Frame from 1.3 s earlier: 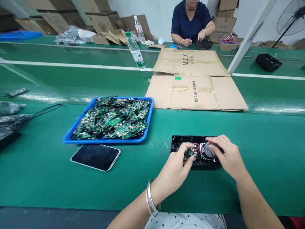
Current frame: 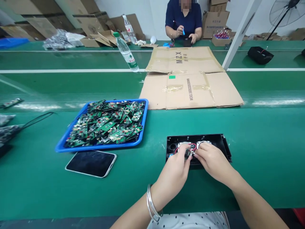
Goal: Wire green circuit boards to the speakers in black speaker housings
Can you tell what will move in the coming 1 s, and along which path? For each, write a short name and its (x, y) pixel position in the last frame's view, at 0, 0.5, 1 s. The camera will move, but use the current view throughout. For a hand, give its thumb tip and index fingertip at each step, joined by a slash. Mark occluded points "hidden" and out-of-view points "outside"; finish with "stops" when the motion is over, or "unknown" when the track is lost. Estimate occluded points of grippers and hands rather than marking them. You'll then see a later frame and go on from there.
left hand: (190, 157)/(193, 149) (191, 156)/(195, 149) (190, 159)/(198, 154)

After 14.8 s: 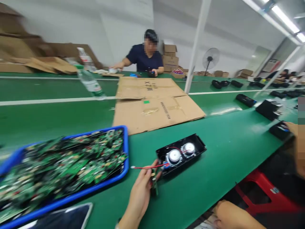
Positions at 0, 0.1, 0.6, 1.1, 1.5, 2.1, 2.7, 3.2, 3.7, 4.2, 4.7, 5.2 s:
green circuit board: (155, 179) (158, 186) (150, 180) (147, 178) (150, 175) (149, 169) (149, 169) (149, 169) (154, 168) (155, 171) (169, 193) (178, 166)
left hand: (153, 168)/(154, 167) (157, 170)/(157, 173) (150, 168)/(150, 167) (145, 170)/(149, 159) (148, 171)/(147, 168) (144, 167)/(151, 162) (147, 178)/(150, 165) (148, 179)/(150, 167) (151, 179)/(153, 173) (153, 175)/(155, 165) (170, 193)/(169, 184) (179, 165)/(177, 162)
right hand: (217, 228)/(213, 224) (220, 228)/outside (157, 187)/(151, 187) (156, 180)/(149, 183) (161, 172)/(157, 176) (166, 165)/(163, 168) (158, 170)/(158, 175) (157, 171)/(157, 176) (160, 172)/(159, 177) (176, 180)/(169, 156) (185, 171)/(181, 147) (194, 161)/(197, 163)

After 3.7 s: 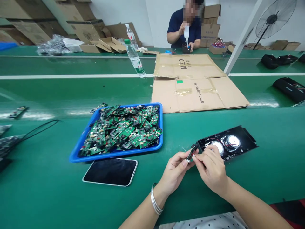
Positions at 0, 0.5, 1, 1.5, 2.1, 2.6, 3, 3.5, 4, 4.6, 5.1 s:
green circuit board: (192, 153) (191, 155) (205, 182) (217, 158) (209, 150) (208, 150) (209, 153) (211, 152) (211, 153) (213, 152) (216, 154)
black speaker housing: (227, 144) (227, 144) (221, 149) (219, 151) stops
left hand: (188, 163)/(190, 157) (190, 159)/(190, 149) (207, 184)/(204, 173) (219, 158)/(215, 153) (211, 153)/(207, 145) (210, 155)/(206, 146) (210, 157)/(207, 147) (212, 157)/(210, 146) (211, 156)/(209, 145) (212, 156)/(213, 142) (211, 157)/(219, 147)
right hand: (196, 157)/(196, 163) (211, 171)/(208, 144) (217, 162)/(216, 136) (233, 157)/(236, 160) (223, 144)/(221, 145) (223, 147)/(214, 146) (218, 151)/(214, 152) (220, 149)/(214, 149) (218, 152)/(213, 152) (218, 153)/(215, 154) (216, 155)/(213, 154)

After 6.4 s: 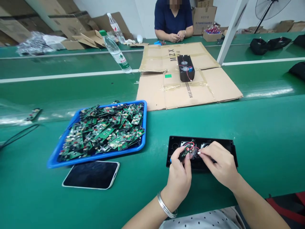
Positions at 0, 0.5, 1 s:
left hand: (187, 158)/(183, 148) (189, 158)/(186, 148) (189, 158)/(190, 147)

